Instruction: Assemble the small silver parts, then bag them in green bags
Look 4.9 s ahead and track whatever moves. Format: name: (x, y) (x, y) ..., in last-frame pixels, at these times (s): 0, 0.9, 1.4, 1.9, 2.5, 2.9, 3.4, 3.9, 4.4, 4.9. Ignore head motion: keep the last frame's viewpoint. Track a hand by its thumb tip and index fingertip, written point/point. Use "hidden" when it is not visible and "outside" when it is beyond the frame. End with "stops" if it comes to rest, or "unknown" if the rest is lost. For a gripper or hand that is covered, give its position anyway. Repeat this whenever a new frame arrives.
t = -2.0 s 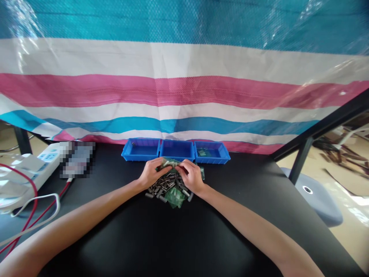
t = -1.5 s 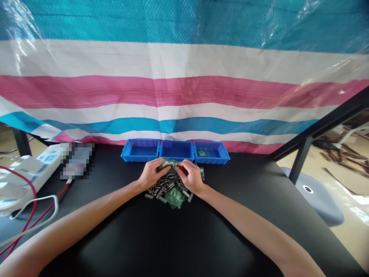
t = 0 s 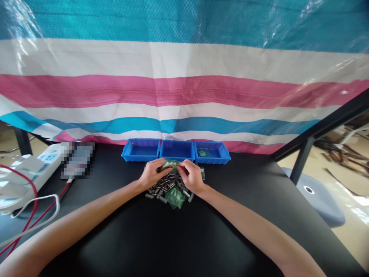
small green bag with silver parts: (171, 164) (171, 164) (172, 164) (173, 165) (172, 164) (172, 159) (173, 161) (174, 161) (174, 164) (193, 146)
left hand: (171, 169)/(167, 172) (168, 165)/(163, 174) (169, 167)/(166, 174) (170, 167)/(167, 167) (170, 167)/(168, 167) (169, 167)/(165, 169) (168, 165)/(167, 165) (169, 167)/(165, 168) (170, 168)/(165, 171) (168, 164)/(168, 159)
right hand: (178, 167)/(177, 170) (177, 168)/(177, 171) (178, 168)/(177, 169) (178, 168)/(177, 169) (177, 167)/(175, 166) (180, 160)/(178, 162) (178, 165)/(180, 168) (178, 164)/(180, 167) (178, 165)/(177, 166) (198, 147)/(198, 150)

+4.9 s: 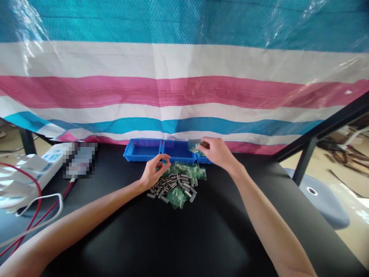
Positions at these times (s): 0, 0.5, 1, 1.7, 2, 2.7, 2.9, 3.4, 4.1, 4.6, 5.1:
small green bag with silver parts: (195, 146) (205, 152) stops
small silver part: hidden hidden hidden hidden (185, 178) (191, 160) (192, 159) (192, 168) (178, 167) stops
left hand: (170, 164)/(170, 159) (168, 164)/(169, 161) (168, 163)/(170, 162) (168, 163)/(170, 162) (168, 163)/(170, 162) stops
right hand: (199, 147)/(200, 150) (205, 145)/(206, 145) (187, 170)/(187, 169) (183, 190)/(185, 184) (187, 179)/(188, 182) (186, 161)/(186, 165) (186, 160)/(187, 164) (186, 165)/(185, 167) (180, 168)/(178, 168) stops

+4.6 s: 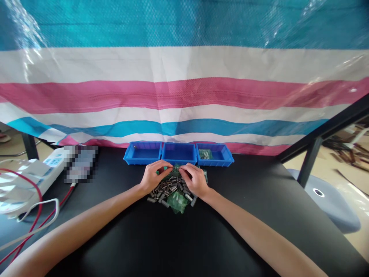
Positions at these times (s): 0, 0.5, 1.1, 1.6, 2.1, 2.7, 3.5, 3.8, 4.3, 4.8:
right hand: (181, 170)/(179, 171) (182, 170)/(178, 170) (181, 171)/(177, 169) (181, 171)/(176, 170) (181, 172)/(175, 171) (179, 174)/(175, 174) (178, 176)/(175, 176) (178, 176)/(175, 176) (180, 173)/(176, 172) (180, 172)/(176, 171)

